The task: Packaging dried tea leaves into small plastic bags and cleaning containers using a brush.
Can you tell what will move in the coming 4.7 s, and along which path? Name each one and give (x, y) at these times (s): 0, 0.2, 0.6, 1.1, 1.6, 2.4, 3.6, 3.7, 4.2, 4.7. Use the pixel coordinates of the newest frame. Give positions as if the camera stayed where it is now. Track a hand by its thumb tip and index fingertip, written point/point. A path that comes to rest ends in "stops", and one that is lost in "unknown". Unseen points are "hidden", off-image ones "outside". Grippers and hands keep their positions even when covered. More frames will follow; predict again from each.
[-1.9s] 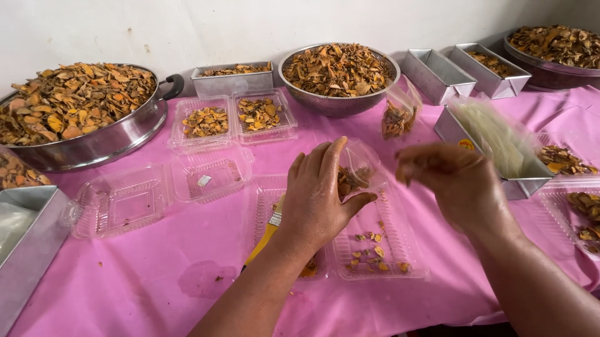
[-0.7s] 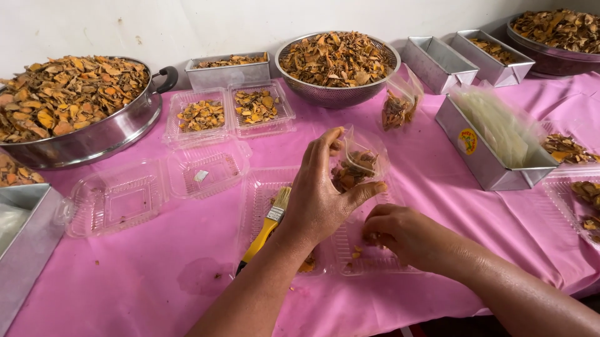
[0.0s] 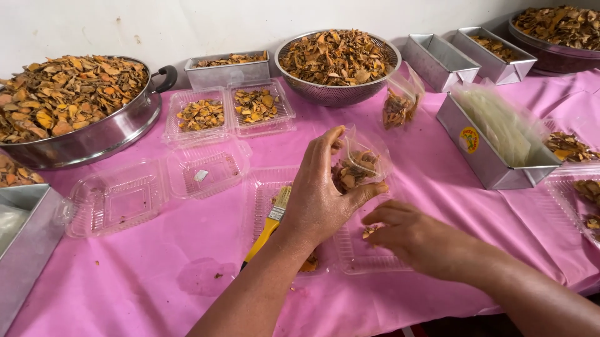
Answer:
small clear zip bag of dried pieces: (359, 164) (358, 163) (360, 163) (360, 165) (363, 167) (361, 164) (354, 167) (363, 172) (360, 190) (359, 189)
small bunch of dried orange bits: (371, 231) (379, 236) (379, 236) (387, 233) (391, 138) hidden hidden hidden hidden hidden
left hand: (383, 191)/(343, 131) (383, 190)/(343, 130) (384, 189)/(344, 130) (386, 191)/(345, 131) (388, 194)/(348, 133) (385, 188)/(346, 132) (388, 193)/(347, 135) (373, 171)/(349, 133) (352, 160)/(361, 153) (355, 166)/(364, 162)
right hand: (373, 250)/(364, 244) (402, 264)/(419, 271) (407, 247)/(363, 226) (393, 247)/(394, 260) (395, 148)/(392, 133) (390, 244)/(381, 245) (375, 168)/(372, 165) (385, 158)/(379, 155) (394, 185)/(372, 188) (391, 196)/(375, 194)

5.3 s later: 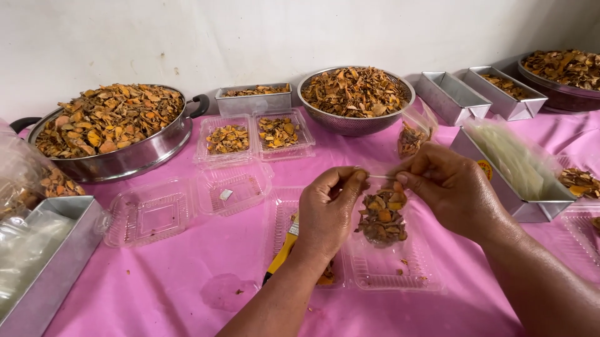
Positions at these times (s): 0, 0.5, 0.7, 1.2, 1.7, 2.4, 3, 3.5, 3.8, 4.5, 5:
small clear zip bag of dried pieces: (382, 211) (379, 210) (382, 206) (381, 208) (391, 209) (372, 176) (377, 172) (380, 170) (385, 164) (400, 160) (409, 164)
left hand: (363, 178)/(367, 174) (367, 179)/(369, 181) (378, 188)/(375, 185) (370, 190)/(368, 189) (369, 183)/(372, 186) (344, 177)/(351, 161) (352, 181)/(354, 167) (357, 185)/(354, 168) (401, 212)/(357, 170) (403, 219)/(352, 159) (374, 197)/(354, 157)
right hand: (398, 178)/(411, 185) (388, 183)/(388, 168) (388, 188)/(384, 178) (396, 187)/(395, 184) (406, 183)/(404, 182) (383, 214)/(402, 172) (413, 209)/(398, 180) (402, 192)/(404, 178) (411, 186)/(422, 173) (435, 178)/(443, 188) (419, 210)/(421, 222)

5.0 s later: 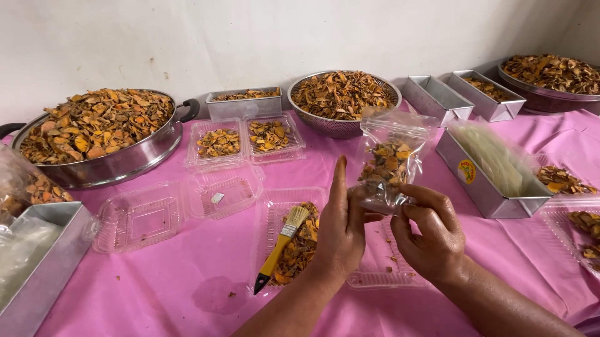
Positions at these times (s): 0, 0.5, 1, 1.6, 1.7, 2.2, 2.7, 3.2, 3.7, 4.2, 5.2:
small clear zip bag of dried pieces: (392, 161) (406, 173) (388, 141) stops
yellow-handled brush: (282, 243) (282, 243) (282, 243) (282, 243) (282, 243) (340, 180) (391, 148) (383, 156) (359, 193) (395, 157) (393, 168)
large clear clamshell container: (339, 239) (339, 239) (339, 239) (339, 239) (339, 239) (339, 239) (339, 239) (339, 239) (339, 239) (339, 239) (358, 246)
dried orange slice: hidden hidden hidden hidden hidden hidden hidden hidden hidden (325, 198) (382, 209)
left hand: (362, 195)/(342, 157) (369, 203)/(376, 192) (330, 189)/(338, 179) (293, 164)/(297, 157) (283, 164)/(284, 157) (288, 190)/(288, 183) (304, 216)/(307, 209) (325, 237)/(329, 230) (307, 216)/(312, 201) (311, 207)/(320, 178) (294, 206)/(299, 203)
right hand: (405, 207)/(407, 218) (433, 157)/(422, 161) (396, 139)/(402, 130) (309, 216)/(295, 208) (303, 233)/(272, 232) (334, 198)/(329, 185) (376, 156)/(375, 149) (369, 163)/(370, 157) (341, 206)/(344, 199) (373, 160)/(380, 156) (367, 177)/(370, 171)

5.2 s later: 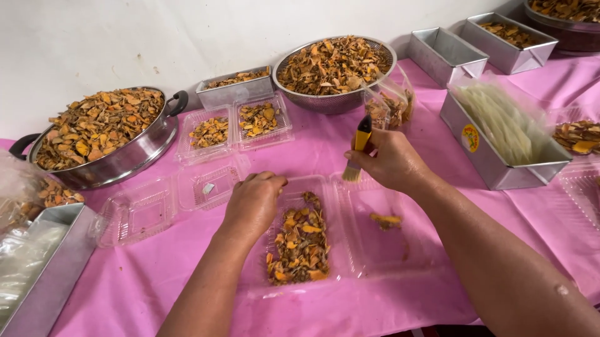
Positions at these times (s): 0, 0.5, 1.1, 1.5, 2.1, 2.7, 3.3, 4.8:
yellow-handled brush: (359, 148) (361, 134) (330, 153) (326, 163) (324, 171) (364, 134) (338, 152) (374, 126)
large clear clamshell container: (341, 229) (329, 213) stops
thin dried orange sliver: hidden hidden (288, 192) (294, 193) (299, 193) (376, 224) stops
left hand: (279, 191)/(286, 188) (305, 214)/(308, 205) (285, 204)/(291, 183) (289, 204)/(294, 172) (293, 199)/(296, 167) (297, 205)/(310, 193) (292, 217)/(298, 211) (305, 171)/(303, 166)
right hand: (353, 155)/(356, 148) (356, 137)/(362, 130) (336, 151)/(339, 146) (338, 157)/(340, 157) (334, 168)/(336, 168) (361, 128)/(365, 129) (343, 147)/(346, 145) (371, 116)/(378, 119)

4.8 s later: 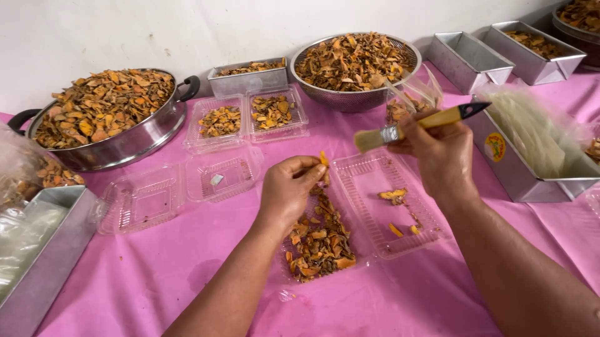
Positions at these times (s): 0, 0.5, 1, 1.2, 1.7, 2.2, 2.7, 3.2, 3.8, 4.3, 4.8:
yellow-handled brush: (419, 126) (374, 189) (395, 313) (435, 323) (373, 165) (365, 165) (412, 130) (410, 133) (373, 164) (381, 157) (442, 115)
narrow dried orange slice: (323, 159) (371, 186) (419, 212) stops
small dried brown piece: hidden hidden hidden hidden hidden (303, 184) (347, 184) (412, 211) stops
dried orange chip: hidden hidden hidden hidden hidden hidden hidden hidden (311, 196) (313, 183) (346, 168)
left hand: (327, 170)/(325, 164) (291, 200)/(308, 204) (274, 242)/(285, 240) (282, 228)/(295, 226) (279, 222)/(290, 215) (309, 193)/(308, 184) (340, 191)/(340, 184) (286, 232)/(293, 233) (310, 206)/(308, 199) (310, 192)/(308, 183) (349, 177)/(345, 170)
right hand: (403, 116)/(409, 120) (366, 198)/(359, 202) outside outside (349, 180)/(356, 173) (343, 164)/(343, 159) (391, 124)/(398, 124) (392, 129)/(397, 126) (361, 159)/(363, 156) (368, 147)/(371, 150) (428, 104)/(432, 107)

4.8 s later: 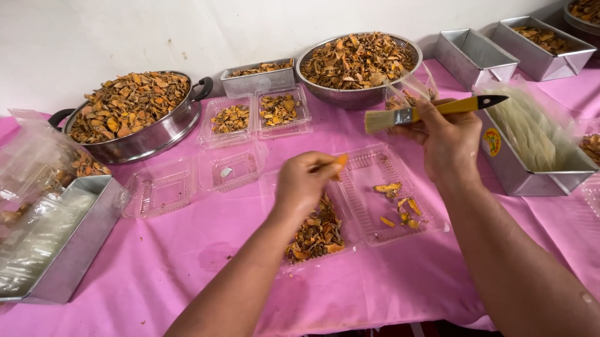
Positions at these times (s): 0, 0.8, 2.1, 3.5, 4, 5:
yellow-handled brush: (433, 111) (404, 129) (423, 117) (366, 154) (420, 121) (410, 128)
dried orange chip: (341, 161) (392, 202) stops
small dried orange piece: hidden hidden hidden (311, 186) (340, 171) (378, 194)
left hand: (343, 169)/(341, 163) (311, 209)/(316, 209) (370, 188)/(372, 191) (309, 191)/(310, 185) (345, 174)/(339, 165) (308, 222)/(315, 219)
right hand: (420, 101)/(424, 104) (388, 122)/(393, 121) (407, 106)/(410, 110) (350, 148)/(350, 149) (398, 113)/(403, 116) (387, 125)/(392, 125)

